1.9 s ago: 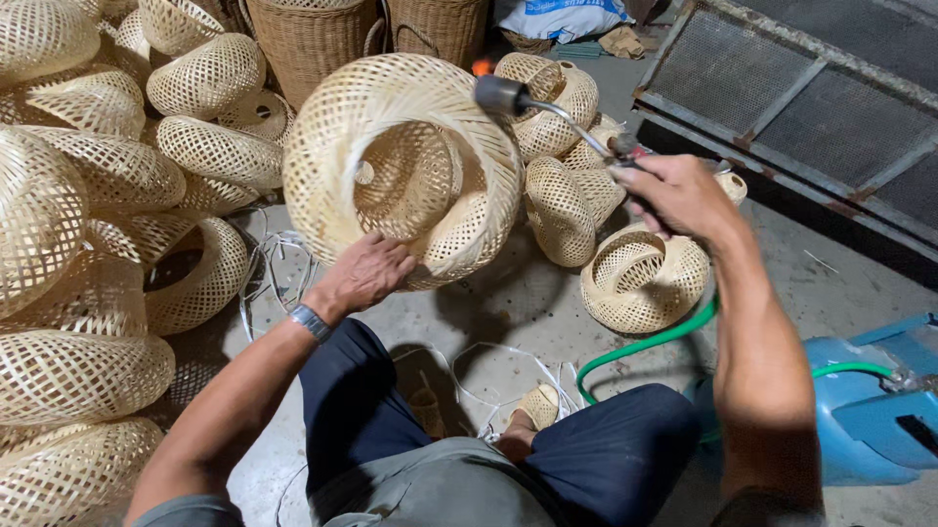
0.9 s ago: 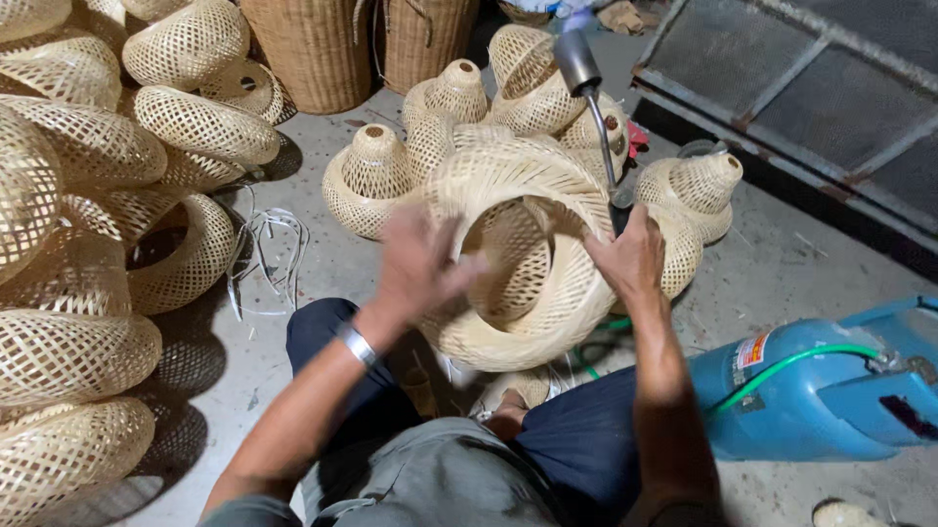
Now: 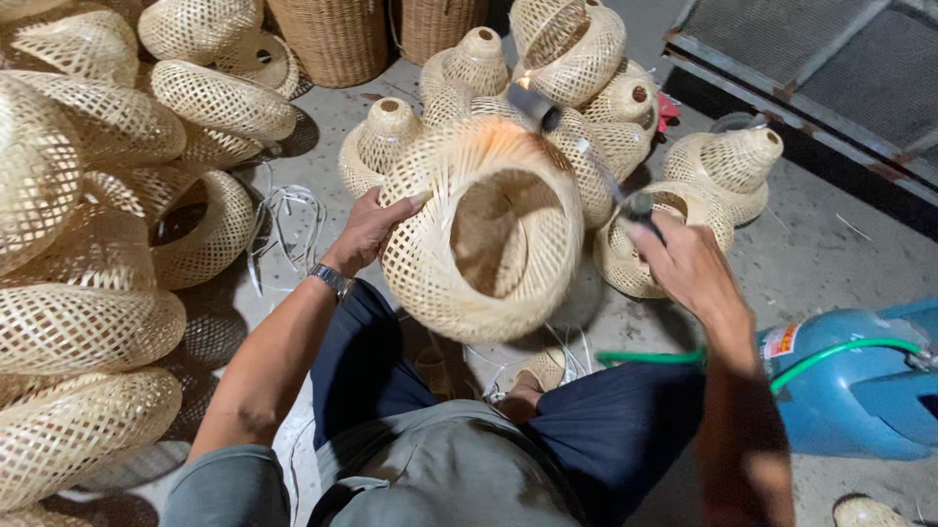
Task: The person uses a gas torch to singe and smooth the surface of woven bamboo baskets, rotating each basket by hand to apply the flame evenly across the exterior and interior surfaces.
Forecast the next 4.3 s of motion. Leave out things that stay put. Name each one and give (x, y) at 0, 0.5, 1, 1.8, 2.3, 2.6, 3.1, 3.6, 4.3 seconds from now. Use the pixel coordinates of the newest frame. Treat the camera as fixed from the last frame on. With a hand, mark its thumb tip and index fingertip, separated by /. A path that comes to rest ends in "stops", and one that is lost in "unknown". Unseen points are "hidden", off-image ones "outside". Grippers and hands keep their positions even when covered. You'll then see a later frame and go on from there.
gas torch with green hose: (594, 161) (569, 156) (559, 156) (598, 144) (588, 170) (603, 140) (610, 166) (608, 166) (549, 219)
woven bamboo basket: (481, 231) (430, 186) (405, 177) (389, 158) (369, 138) (378, 156) (356, 126) (358, 113) (342, 86)
left hand: (416, 201)/(420, 189) (369, 206)/(342, 173) (359, 213)/(311, 156) (295, 195)/(291, 175) (270, 204)/(288, 174) (277, 205)/(295, 182) (254, 208)/(283, 180) (292, 202)/(309, 176) (305, 179)/(315, 153)
right hand: (633, 228)/(642, 241) (622, 219)/(641, 223) (632, 213)/(631, 214) (668, 209)/(680, 241) (666, 235)/(663, 255) (684, 201)/(682, 228) (689, 235)/(688, 264) (663, 236)/(663, 264) (605, 277)/(603, 290)

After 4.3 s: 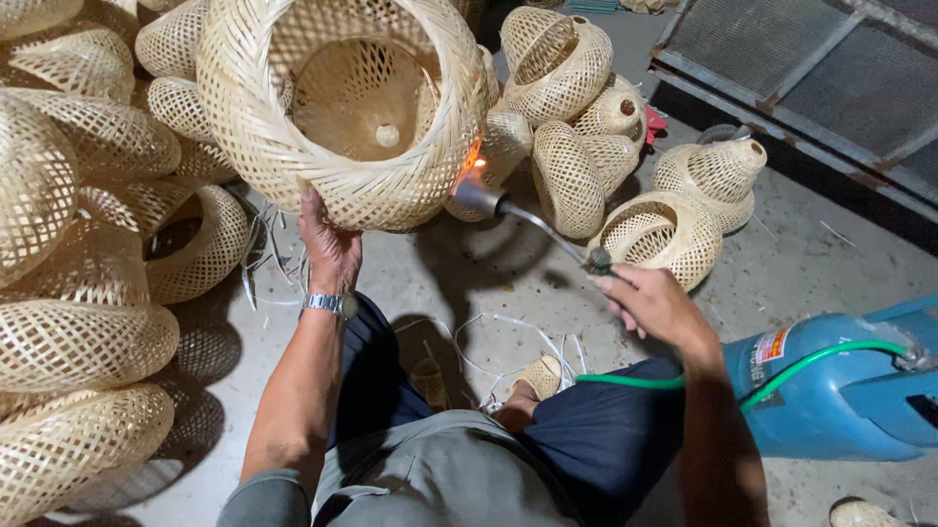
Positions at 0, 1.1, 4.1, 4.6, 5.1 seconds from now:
gas torch with green hose: (545, 227) (476, 211) hidden hidden hidden
woven bamboo basket: (343, 100) (395, 119) (364, 111) (412, 153) (459, 244)
left hand: (306, 190)/(315, 165) (363, 216)/(337, 190) (329, 204)/(309, 189) (431, 238)/(401, 227) (458, 260)/(435, 257)
right hand: (601, 283)/(600, 295) (550, 267)/(555, 270) unknown

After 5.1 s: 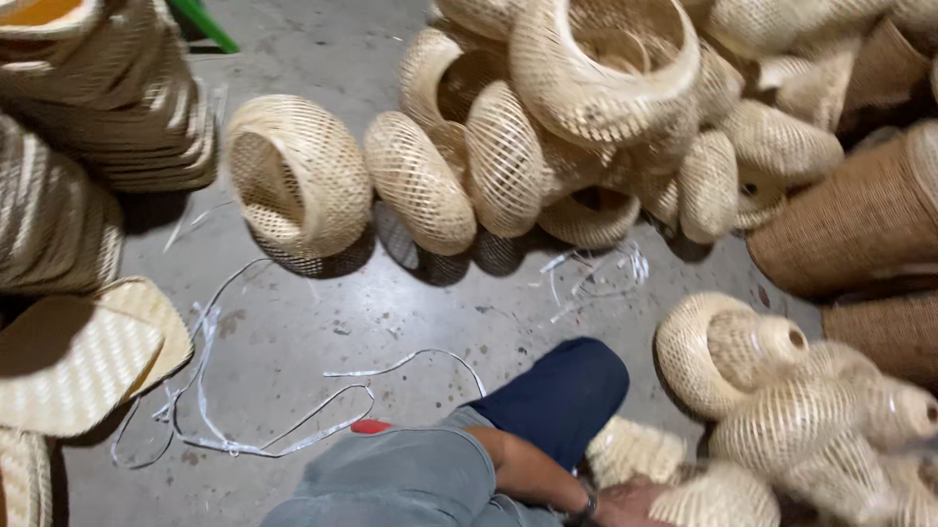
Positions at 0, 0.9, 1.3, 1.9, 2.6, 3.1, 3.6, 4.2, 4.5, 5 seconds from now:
woven bamboo basket: (696, 486) (687, 491) (651, 481) (684, 465) (767, 453) (769, 426) (776, 436) (770, 464) (792, 445) (848, 471)
left hand: (682, 495)/(661, 450) (761, 495)/(750, 431) (711, 461)/(702, 425) (699, 435)/(693, 411) (718, 415)/(713, 351) (712, 421)/(697, 323) (719, 426)/(699, 326) (742, 408)/(723, 365) (754, 435)/(736, 337) (745, 448)/(779, 336)
right hand: (808, 504)/(817, 508) outside outside outside outside outside outside outside outside outside

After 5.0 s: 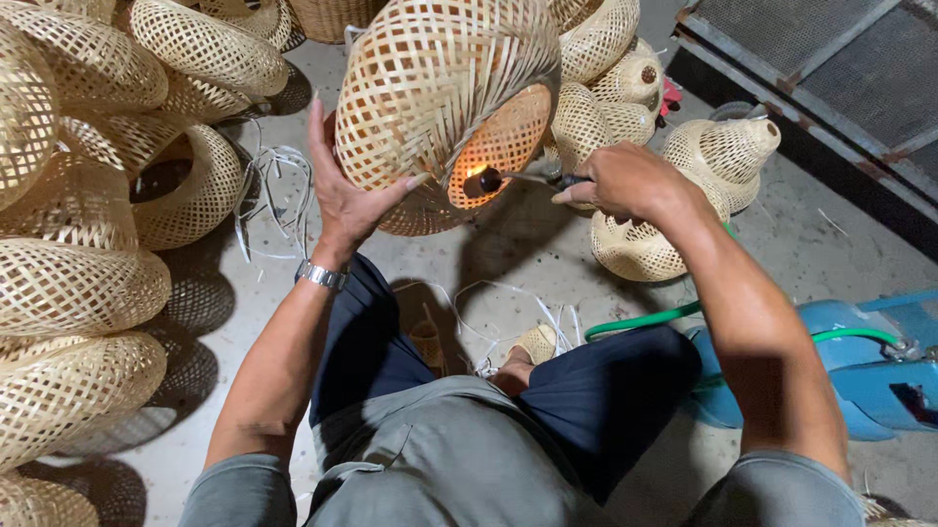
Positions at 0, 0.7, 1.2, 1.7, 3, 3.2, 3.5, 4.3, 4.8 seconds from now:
gas torch with green hose: (531, 179) (543, 155) (512, 196) (514, 133) (525, 147) (547, 140) (606, 115) (674, 137) (647, 143)
woven bamboo basket: (447, 111) (450, 117) (469, 129) (472, 170) (408, 147) (414, 152) (422, 161) (395, 125) (402, 105)
left hand: (415, 179)/(310, 100) (410, 194)/(308, 102) (354, 157)/(314, 91) (376, 194)/(374, 176) (404, 180)/(311, 124) (401, 187)/(317, 116) (379, 190)/(310, 101) (269, 154)/(281, 124) (291, 148)/(304, 123)
right hand: (561, 194)/(599, 192) (578, 189)/(614, 183) (587, 219)/(601, 245) (562, 190)/(564, 199) (583, 223)/(584, 202) (619, 204)/(615, 182) (682, 179)/(671, 177) (758, 215)/(737, 223) (720, 220)/(707, 236)

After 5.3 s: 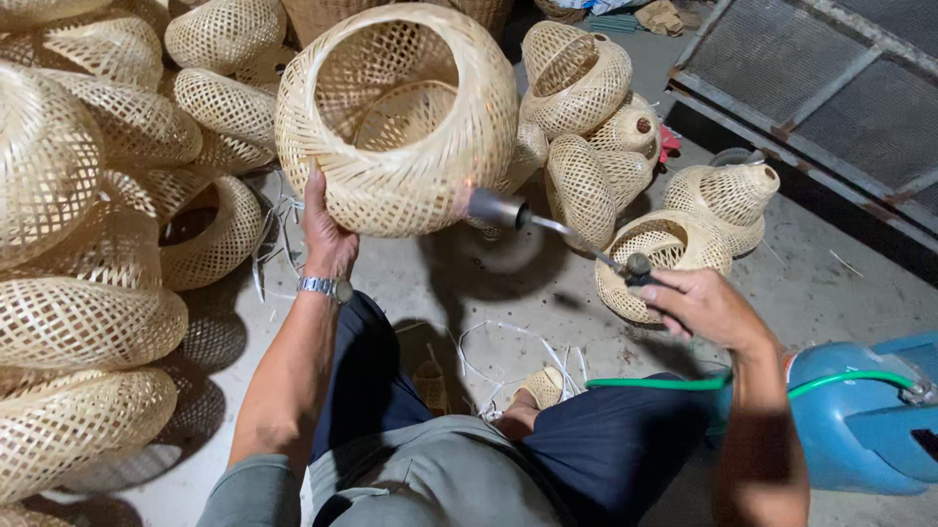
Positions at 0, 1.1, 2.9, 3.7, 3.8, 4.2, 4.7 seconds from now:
gas torch with green hose: (572, 236) (600, 153) hidden (608, 136) (608, 136) (594, 172) (596, 179)
woven bamboo basket: (396, 120) (449, 148) (500, 199) (413, 153) (412, 151) (382, 126) (365, 110)
left hand: (315, 172)/(330, 154) (433, 220)/(363, 210) (427, 215)/(422, 194) (332, 204)/(321, 178) (328, 203)/(321, 176) (311, 196)/(322, 175) (285, 190)/(305, 166)
right hand: (645, 291)/(633, 295) (564, 182)/(573, 199) unknown

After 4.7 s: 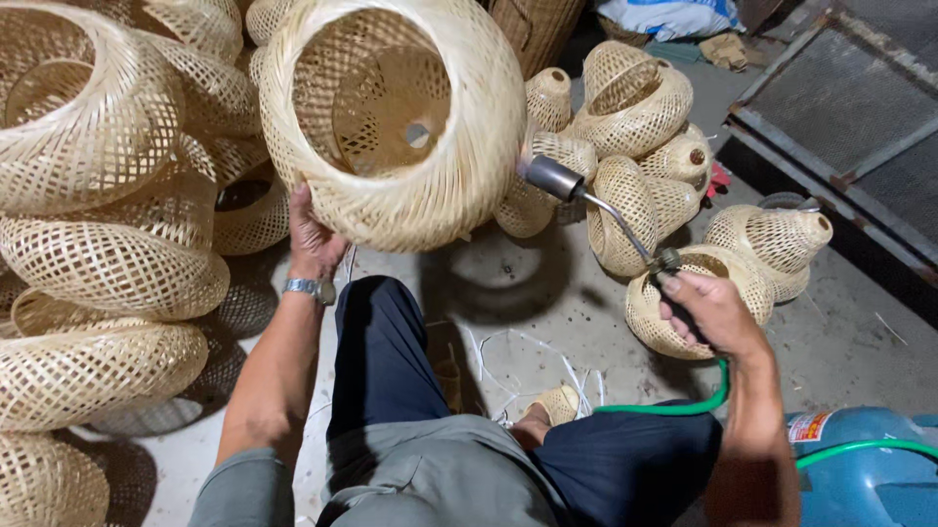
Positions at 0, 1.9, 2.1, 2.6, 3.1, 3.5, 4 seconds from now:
gas torch with green hose: (617, 218) hidden (682, 189) (661, 106) (678, 141) (679, 152) (711, 163)
woven bamboo basket: (553, 161) (553, 161) (553, 161) (553, 161) (536, 105) (540, 100) (566, 165)
left hand: (301, 187)/(326, 165) (444, 283)/(422, 254) (450, 282)/(438, 255) (477, 216)/(462, 199) (512, 157)/(468, 156) (509, 155)/(479, 153) (523, 226)/(488, 216)
right hand: (668, 284)/(665, 308) (638, 178)/(633, 196) (683, 188)/(674, 205) (649, 167)/(641, 181) (665, 199)/(661, 195) (666, 209)/(658, 219) (658, 203)/(651, 211)

